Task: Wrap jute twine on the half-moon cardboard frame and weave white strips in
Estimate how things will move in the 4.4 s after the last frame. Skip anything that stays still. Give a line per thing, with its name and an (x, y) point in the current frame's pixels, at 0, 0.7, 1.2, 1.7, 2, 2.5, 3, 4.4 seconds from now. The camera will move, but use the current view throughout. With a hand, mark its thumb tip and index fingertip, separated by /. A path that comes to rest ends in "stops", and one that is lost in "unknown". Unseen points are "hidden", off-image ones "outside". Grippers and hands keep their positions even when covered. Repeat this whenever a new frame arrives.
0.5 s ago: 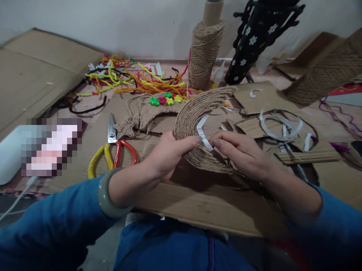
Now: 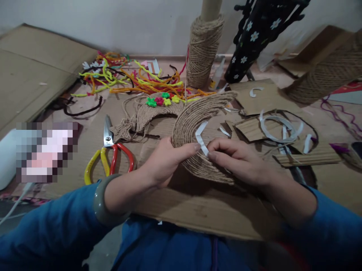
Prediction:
jute-wrapped crescent frame with white strip: (192, 137) (194, 137) (190, 128) (195, 141) (199, 148) (202, 149) stops
left hand: (205, 148)/(207, 138) (206, 149)/(206, 142) (204, 143)/(204, 138) (208, 153)/(210, 143) (213, 159)/(214, 149) (214, 153)/(215, 152) (214, 156)/(205, 155) (212, 152)/(214, 152)
right hand: (206, 154)/(211, 162) (203, 156)/(209, 161) (205, 148)/(209, 161) (206, 153)/(211, 164) (209, 148)/(210, 155) (211, 149)/(212, 155) (208, 152)/(212, 161) (212, 142)/(216, 144)

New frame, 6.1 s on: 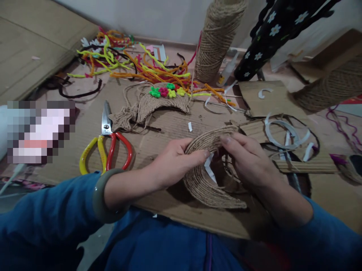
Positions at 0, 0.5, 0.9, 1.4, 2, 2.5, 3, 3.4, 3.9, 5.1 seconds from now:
jute-wrapped crescent frame with white strip: (200, 164) (203, 160) (203, 154) (204, 157) (200, 163) (196, 165) (197, 163) (196, 165) (199, 168) (197, 168)
left hand: (216, 154)/(210, 157) (218, 166)/(217, 160) (216, 164)/(216, 158) (215, 162)/(216, 161) (216, 155)/(208, 157) (218, 151)/(210, 154) (216, 154)/(208, 155) (215, 155)/(204, 157) (219, 156)/(211, 159) (211, 155)/(215, 157)
right hand: (213, 138)/(218, 156) (225, 131)/(223, 149) (210, 148)/(215, 155) (213, 140)/(221, 153) (210, 143)/(218, 157) (211, 148)/(215, 159) (209, 150)/(214, 158) (210, 149)/(212, 157) (214, 144)/(215, 152) (212, 141)/(218, 153)

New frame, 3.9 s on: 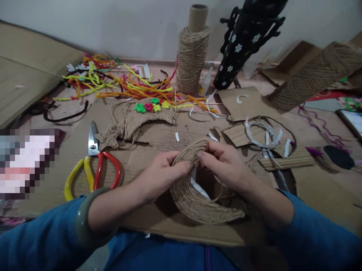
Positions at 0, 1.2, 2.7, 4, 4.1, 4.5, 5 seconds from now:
jute-wrapped crescent frame with white strip: (184, 178) (183, 179) (187, 171) (187, 160) (186, 159) (183, 144) (182, 141)
left hand: (200, 165)/(196, 168) (195, 165)/(199, 166) (195, 167)/(193, 168) (195, 166)/(198, 162) (194, 165)/(197, 162) (192, 157)/(191, 155) (190, 156)/(188, 157)
right hand: (196, 153)/(199, 161) (194, 151)/(202, 161) (194, 161)/(194, 162) (194, 148)/(199, 160) (193, 151)/(199, 161) (205, 152)/(201, 155) (199, 155)/(197, 158)

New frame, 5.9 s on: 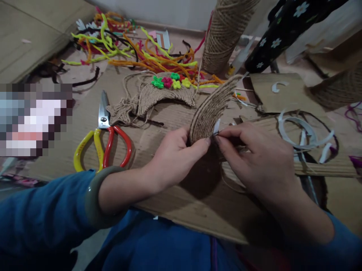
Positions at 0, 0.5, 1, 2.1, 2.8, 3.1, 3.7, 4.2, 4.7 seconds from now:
left hand: (213, 141)/(214, 139) (211, 141)/(215, 140) (211, 142)/(214, 139) (210, 144)/(209, 147) (208, 144)/(206, 146) (208, 143)/(209, 143) (208, 142)/(208, 143) (208, 141)/(206, 144) (210, 141)/(210, 140)

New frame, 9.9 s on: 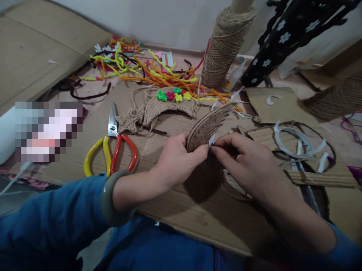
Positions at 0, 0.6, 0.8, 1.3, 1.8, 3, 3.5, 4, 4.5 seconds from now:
right hand: (215, 148)/(213, 150) (215, 148)/(212, 150) (216, 147)/(212, 150) (217, 147)/(213, 149) (219, 148)/(215, 153) (217, 149)/(212, 152) (219, 150)/(216, 157) (221, 146)/(216, 149) (216, 148)/(213, 152)

